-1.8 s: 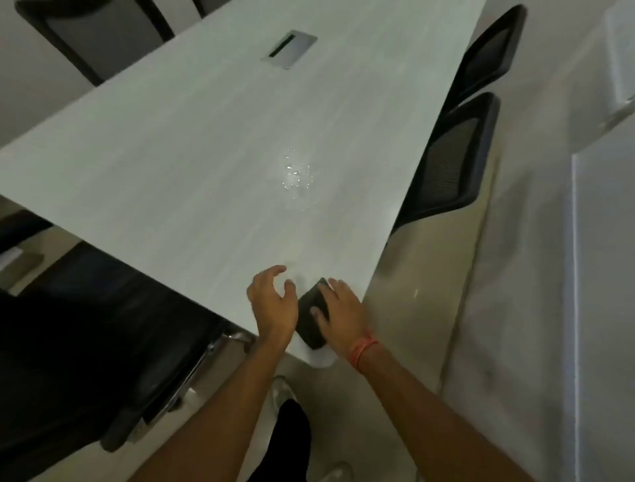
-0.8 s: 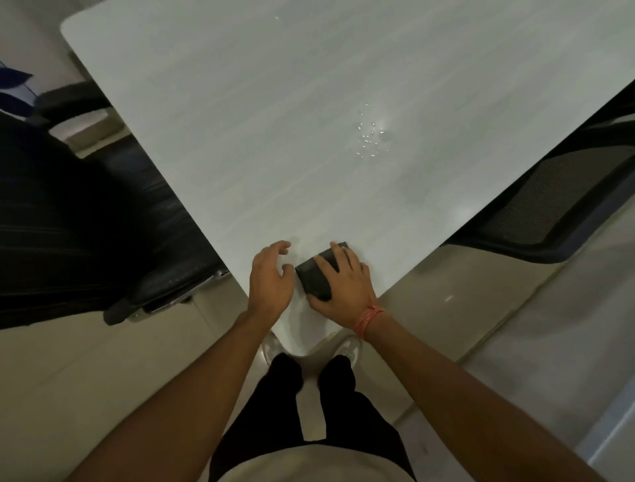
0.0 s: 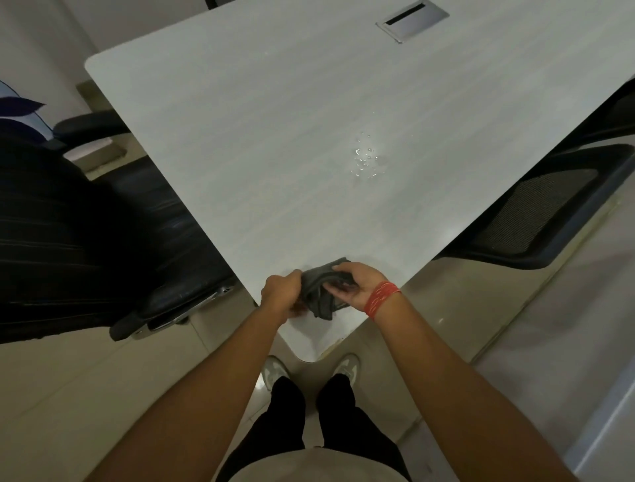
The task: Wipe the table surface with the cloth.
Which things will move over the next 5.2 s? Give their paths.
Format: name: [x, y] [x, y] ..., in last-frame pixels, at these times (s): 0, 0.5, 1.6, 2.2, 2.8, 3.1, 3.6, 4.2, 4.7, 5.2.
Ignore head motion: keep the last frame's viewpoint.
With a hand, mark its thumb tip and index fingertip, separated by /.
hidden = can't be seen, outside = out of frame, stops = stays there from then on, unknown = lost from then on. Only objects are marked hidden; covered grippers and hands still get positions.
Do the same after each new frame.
dark grey folded cloth: [325, 287] [334, 279] [338, 261] [386, 180] [397, 142] [375, 205] [344, 217] [278, 260] [255, 263] [306, 279]
left hand: [300, 276]/[300, 288] [321, 270]/[326, 269] [295, 237]/[289, 229] [312, 204]/[301, 191] [319, 210]/[304, 191] [317, 211]/[301, 187] [304, 212]/[287, 186] [226, 250]/[216, 229] [209, 250]/[195, 231] [256, 255]/[245, 234]
right hand: [330, 272]/[334, 270] [345, 248]/[354, 270] [327, 262]/[326, 234] [367, 178]/[374, 162] [379, 140]/[388, 124] [359, 213]/[357, 191] [326, 222]/[326, 200] [259, 272]/[256, 245] [236, 274]/[233, 249] [287, 285]/[292, 257]

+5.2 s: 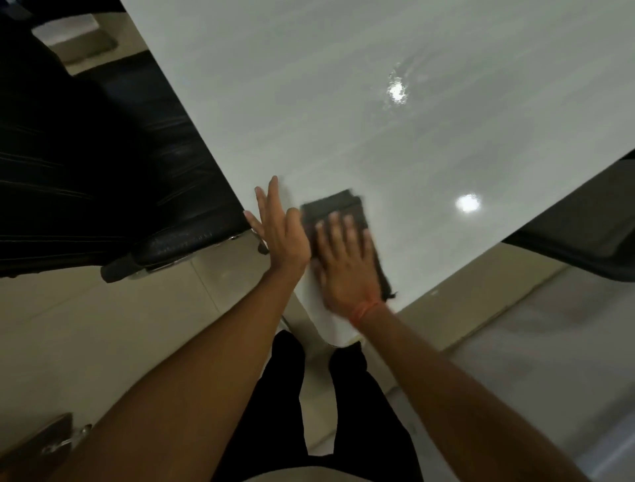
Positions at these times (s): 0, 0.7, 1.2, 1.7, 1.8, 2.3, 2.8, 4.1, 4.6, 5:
dark grey folded cloth: [345, 250] [444, 238] [445, 170] [335, 105] [344, 78] [389, 108] [430, 89] [401, 95] [257, 108] [345, 134]
left hand: [290, 214]/[276, 182] [416, 216]/[396, 184] [437, 167]/[421, 143] [348, 89]/[319, 75] [360, 56]/[329, 44] [403, 94]/[385, 73] [444, 76]/[434, 54] [414, 79]/[400, 56] [266, 87]/[235, 73] [352, 120]/[340, 94]
right hand: [321, 254]/[331, 220] [424, 243]/[424, 209] [446, 159]/[439, 139] [476, 143]/[471, 124] [475, 145]/[469, 125] [484, 91]/[484, 74] [493, 95]/[496, 71] [487, 96]/[493, 71] [397, 93]/[404, 78] [413, 81]/[411, 71]

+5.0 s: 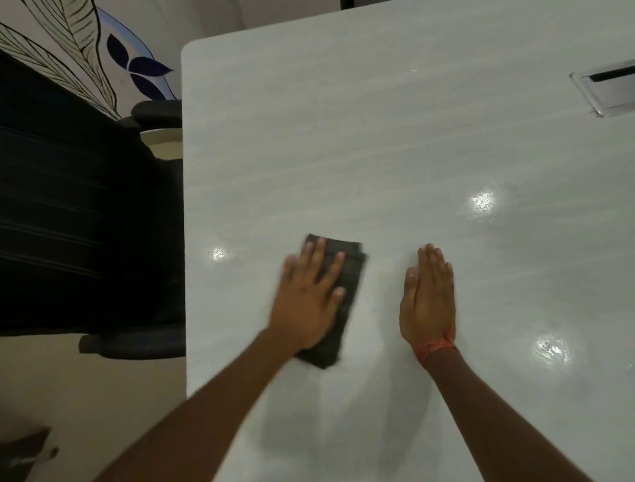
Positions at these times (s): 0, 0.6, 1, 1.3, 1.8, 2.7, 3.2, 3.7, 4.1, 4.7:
dark grey folded cloth: [324, 300] [339, 296] [310, 230] [301, 307] [386, 241] [423, 329] [526, 374] [589, 392] outside outside
left hand: [335, 289]/[334, 255] [354, 286]/[351, 251] [327, 216]/[313, 193] [311, 291]/[308, 258] [402, 227]/[396, 198] [415, 311]/[423, 275] [435, 304]/[438, 275] [558, 336]/[554, 304] [582, 367]/[585, 338] [612, 377]/[608, 351]
right hand: [415, 269]/[425, 250] [422, 270]/[432, 250] [425, 266]/[435, 247] [426, 267]/[437, 247] [431, 270]/[448, 248] [493, 286]/[486, 262] [483, 371]/[491, 333] [550, 412]/[527, 376] outside outside

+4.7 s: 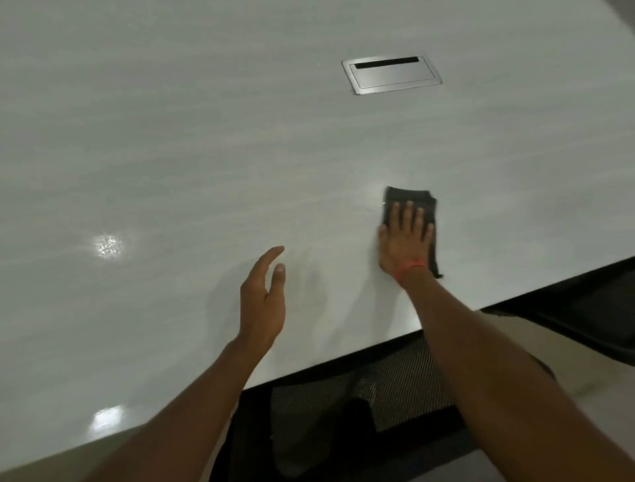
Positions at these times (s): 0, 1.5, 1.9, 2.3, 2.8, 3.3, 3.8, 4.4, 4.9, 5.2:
dark grey folded cloth: [410, 232] [377, 185] [467, 130] [386, 182] [390, 186] [509, 190] [571, 224] [627, 201] [569, 183] [584, 134]
left hand: [279, 265]/[284, 249] [352, 179]/[343, 165] [355, 165]/[348, 152] [350, 155]/[341, 143] [367, 198]/[358, 185] [425, 224]/[413, 211] [498, 205]/[479, 195] [535, 174]/[511, 167] [531, 180]/[506, 170] [534, 181]/[506, 172]
right hand: [386, 229]/[402, 207] [363, 192]/[352, 169] [450, 126]/[456, 111] [373, 195]/[357, 177] [375, 195]/[365, 172] [487, 187]/[492, 169] [551, 227]/[544, 203] [607, 203]/[597, 184] [555, 190]/[543, 170] [565, 132]/[568, 116]

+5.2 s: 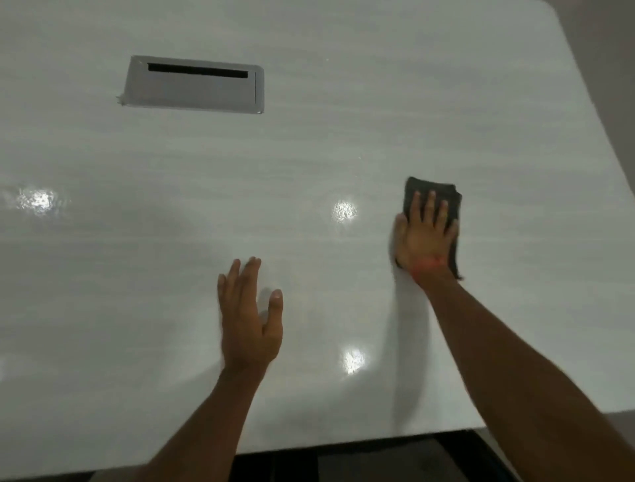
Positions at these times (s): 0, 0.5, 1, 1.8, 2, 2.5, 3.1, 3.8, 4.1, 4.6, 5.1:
dark grey folded cloth: [430, 228] [389, 255] [241, 198] [427, 310] [462, 263] [503, 317] [547, 360] outside [602, 320] [580, 245] [614, 223]
left hand: [272, 288]/[256, 262] [274, 299]/[234, 255] [274, 301]/[239, 253] [270, 301]/[238, 259] [276, 300]/[246, 258] [422, 308]/[392, 279] [506, 292]/[469, 262] [605, 272]/[567, 245] [600, 273]/[567, 247] [570, 276]/[527, 247] [536, 257]/[490, 231]
right hand: [403, 218]/[420, 197] [365, 258]/[363, 229] [220, 213]/[208, 186] [402, 313]/[405, 279] [435, 253]/[451, 230] [477, 323]/[474, 287] [520, 363]/[517, 324] [634, 291]/outside [578, 328]/[573, 293] [559, 241]/[565, 216] [594, 213]/[603, 196]

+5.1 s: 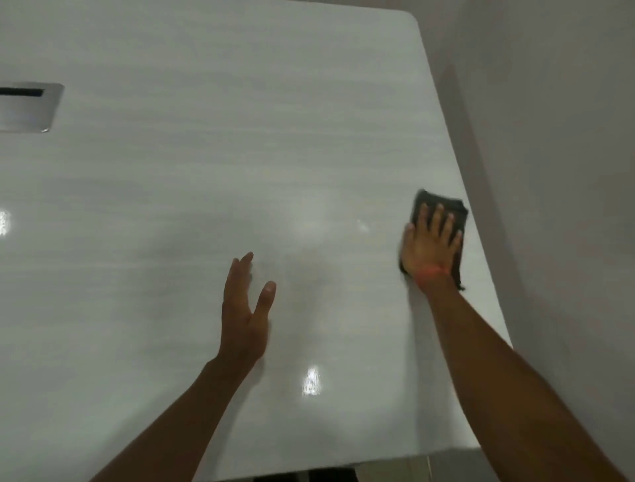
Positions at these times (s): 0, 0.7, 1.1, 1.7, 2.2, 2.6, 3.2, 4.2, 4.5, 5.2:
dark grey folded cloth: [435, 238] [416, 144] [387, 207] [258, 168] [356, 178] [302, 299] [246, 320] [431, 308] [345, 383] [459, 335]
left hand: [271, 283]/[254, 253] [315, 170]/[295, 155] [297, 143]/[278, 132] [244, 166]/[223, 152] [224, 223]/[212, 207] [193, 264]/[189, 244] [168, 294]/[163, 271] [302, 312]/[293, 287] [298, 334]/[288, 305] [389, 263]/[373, 243]
right hand: [412, 229]/[427, 210] [393, 140]/[402, 123] [366, 213]/[357, 190] [236, 180]/[226, 154] [331, 176]/[338, 154] [277, 311]/[272, 277] [216, 342]/[206, 308] [406, 305]/[415, 275] [312, 404]/[309, 360] [435, 345]/[429, 309]

